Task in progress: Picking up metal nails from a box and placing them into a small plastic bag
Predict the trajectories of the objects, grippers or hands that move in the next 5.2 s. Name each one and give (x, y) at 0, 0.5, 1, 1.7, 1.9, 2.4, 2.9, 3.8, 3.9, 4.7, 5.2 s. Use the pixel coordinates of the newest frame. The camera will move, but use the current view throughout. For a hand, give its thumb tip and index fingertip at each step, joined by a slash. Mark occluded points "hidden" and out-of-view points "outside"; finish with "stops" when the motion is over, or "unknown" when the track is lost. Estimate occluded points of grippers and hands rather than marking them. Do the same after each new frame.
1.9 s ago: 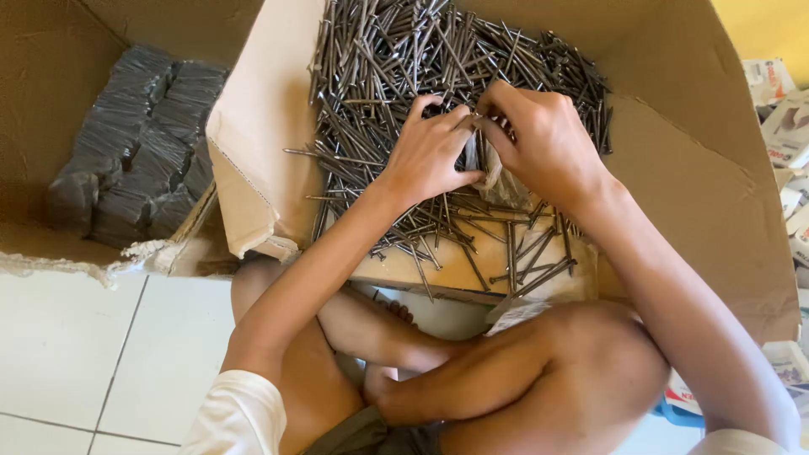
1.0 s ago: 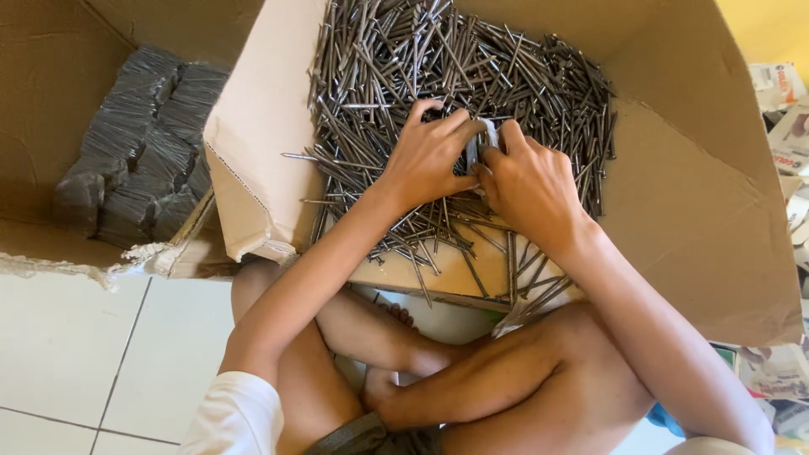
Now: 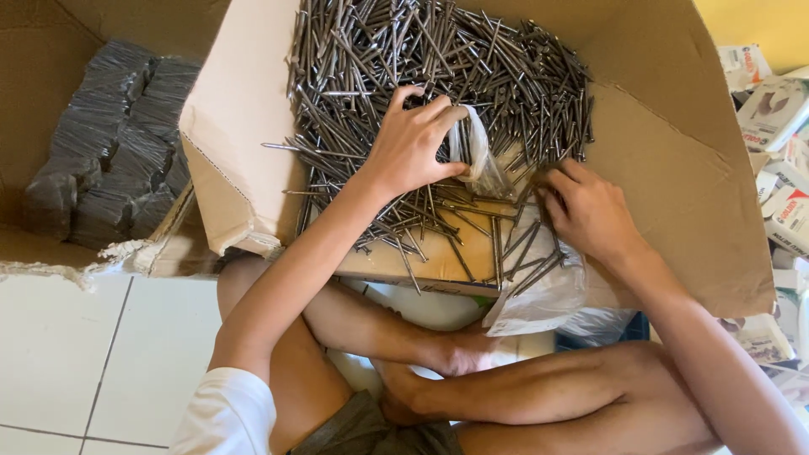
small clear plastic bag: (479, 157) (482, 152) (482, 157) (471, 150) (473, 146) (469, 143) (488, 155) (487, 158) (486, 157) (484, 157) (478, 154)
steel nail: hidden (523, 191) (525, 199) (474, 129) hidden hidden hidden hidden hidden hidden hidden
steel nail: hidden hidden hidden hidden hidden hidden hidden (521, 197) (528, 197) (526, 122) (481, 137)
right hand: (542, 192)/(543, 182) (538, 209)/(532, 195) (538, 190)/(540, 185) (478, 140)/(487, 110) (470, 152)/(469, 124) (469, 152)/(475, 133) (524, 211)/(531, 198) (539, 207)/(527, 199) (544, 202)/(535, 197) (558, 110)/(574, 95) (486, 138)/(484, 131)

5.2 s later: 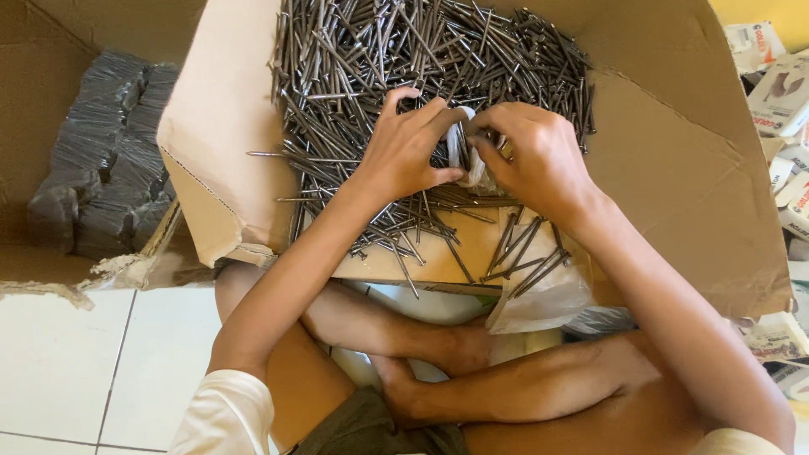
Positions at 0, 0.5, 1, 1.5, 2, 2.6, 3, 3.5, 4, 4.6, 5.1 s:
steel nail: hidden hidden hidden hidden (529, 196) (525, 173) (503, 155) (486, 158) (471, 139) hidden hidden
left hand: (459, 177)/(465, 118) (461, 176)/(460, 117) (466, 173)/(461, 118) (472, 181)/(467, 112) (477, 185)/(467, 112) (469, 180)/(469, 113) stops
right hand: (477, 138)/(474, 130) (474, 149)/(475, 146) (464, 178)/(470, 137) (540, 173)/(546, 159) (547, 202)/(542, 198) (549, 167)/(549, 160) (523, 163)/(531, 159) (494, 163)/(495, 159) (476, 138)/(476, 130) (471, 142)/(476, 129) (458, 172)/(474, 139)

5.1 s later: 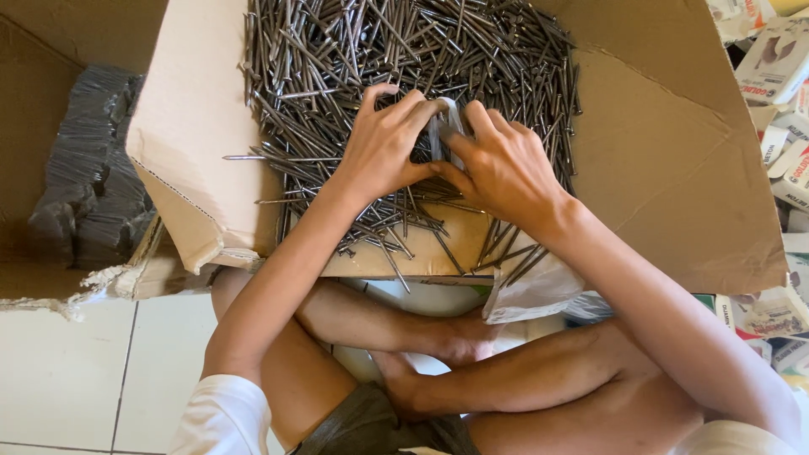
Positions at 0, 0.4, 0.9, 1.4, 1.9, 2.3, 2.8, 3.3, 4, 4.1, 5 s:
small clear plastic bag: (447, 136) (461, 147) (463, 146) (463, 146) (463, 147) (464, 146) (458, 146) (448, 144) (446, 143) (446, 144) (442, 135)
steel nail: hidden hidden hidden hidden (531, 151) (507, 140) (454, 121) (443, 120) hidden hidden hidden
right hand: (437, 163)/(451, 128) (487, 152)/(491, 123) (552, 179)/(550, 161) (579, 162)/(537, 151) (552, 139)/(550, 127) (534, 127)/(526, 120) (465, 113)/(478, 95) (453, 135)/(454, 102) (451, 137)/(445, 108) (452, 143)/(450, 113) (430, 158)/(445, 117)

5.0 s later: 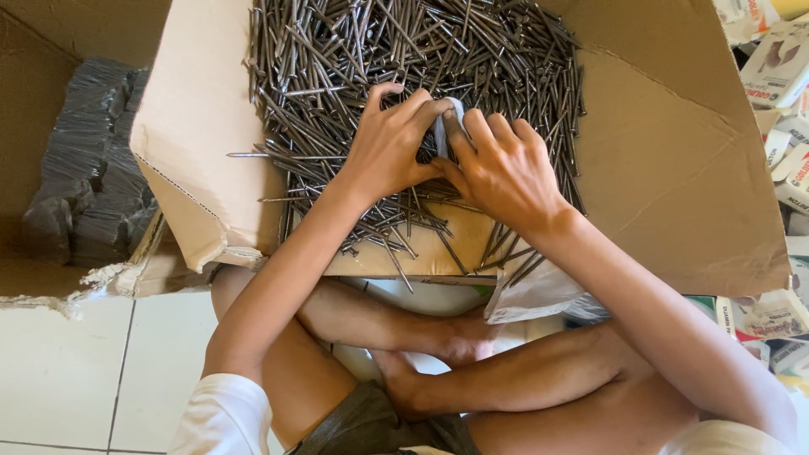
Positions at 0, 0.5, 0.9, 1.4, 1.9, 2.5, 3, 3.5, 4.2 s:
small clear plastic bag: (449, 134) (453, 133) (470, 147) (468, 145) (469, 146) (469, 147) (462, 149) (459, 146) (451, 135)
steel nail: hidden hidden hidden hidden (535, 155) (542, 114) (454, 123) (453, 129) hidden
left hand: (446, 167)/(450, 103) (453, 167)/(453, 95) (463, 177)/(454, 99) (462, 179)/(453, 101) (463, 179)/(454, 101) (462, 176)/(456, 99) (455, 177)/(454, 100) (457, 176)/(454, 105) (463, 174)/(454, 100)
right hand: (436, 157)/(453, 116) (441, 155)/(460, 111) (554, 112)/(543, 107) (577, 159)/(561, 124) (578, 145)/(576, 141) (544, 114)/(545, 103) (467, 115)/(463, 113) (467, 121)/(455, 113) (444, 163)/(449, 113)

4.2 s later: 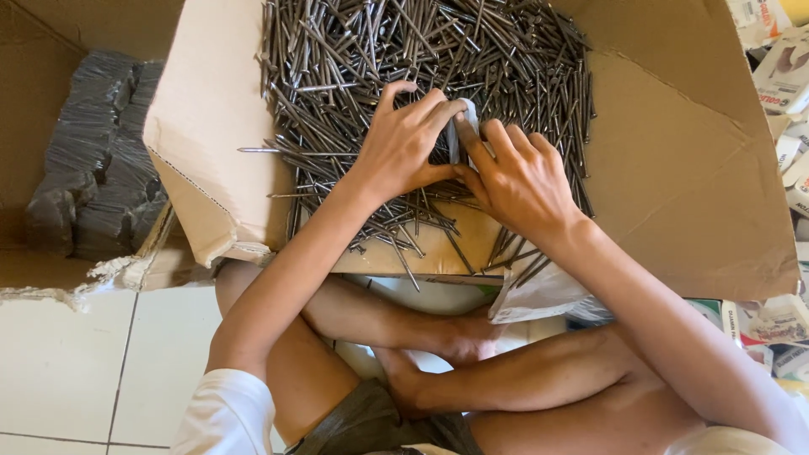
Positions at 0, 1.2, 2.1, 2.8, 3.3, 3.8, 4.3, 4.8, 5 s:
small clear plastic bag: (463, 135) (480, 148) (477, 147) (476, 147) (480, 148) (469, 145) stops
steel nail: hidden hidden hidden (542, 170) (489, 133) (470, 137) (466, 137) (467, 133) hidden
right hand: (455, 163)/(462, 113) (547, 180)/(539, 167) (546, 169)/(537, 157) (564, 151)/(555, 141) (511, 134)/(499, 129) (491, 137)/(486, 135) (488, 135)/(481, 136) (478, 136)/(483, 93) (463, 138)/(477, 109)

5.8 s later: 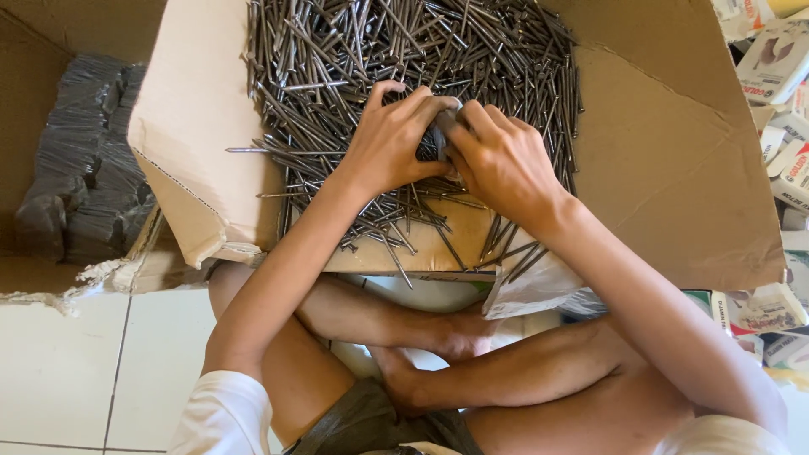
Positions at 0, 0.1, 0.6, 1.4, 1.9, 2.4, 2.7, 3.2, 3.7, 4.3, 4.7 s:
small clear plastic bag: (444, 136) (444, 134) (444, 133) (459, 144) (451, 146) (458, 148) (459, 139) (451, 141) (451, 139) (461, 141) (461, 142)
steel nail: hidden hidden hidden (458, 195) (458, 195) (458, 195) (458, 195) (466, 197) (470, 194) (513, 106) (474, 127)
left hand: (452, 169)/(456, 99) (451, 168)/(454, 101) (452, 168)/(454, 98) (442, 114)/(448, 78) (437, 119)/(448, 94) (445, 127)/(454, 101) (458, 145)/(453, 131) (447, 136)/(436, 136) (444, 143)/(441, 133) (454, 160)/(459, 127) (458, 163)/(462, 123)
right hand: (451, 141)/(453, 122) (447, 143)/(447, 114) (452, 147)/(455, 116) (494, 135)/(475, 116) (478, 138)/(477, 135) (489, 141)/(460, 116) (476, 137)/(485, 103) (504, 204)/(504, 176) (515, 198)/(511, 192) (569, 88)/(568, 82) (488, 111)/(490, 115)

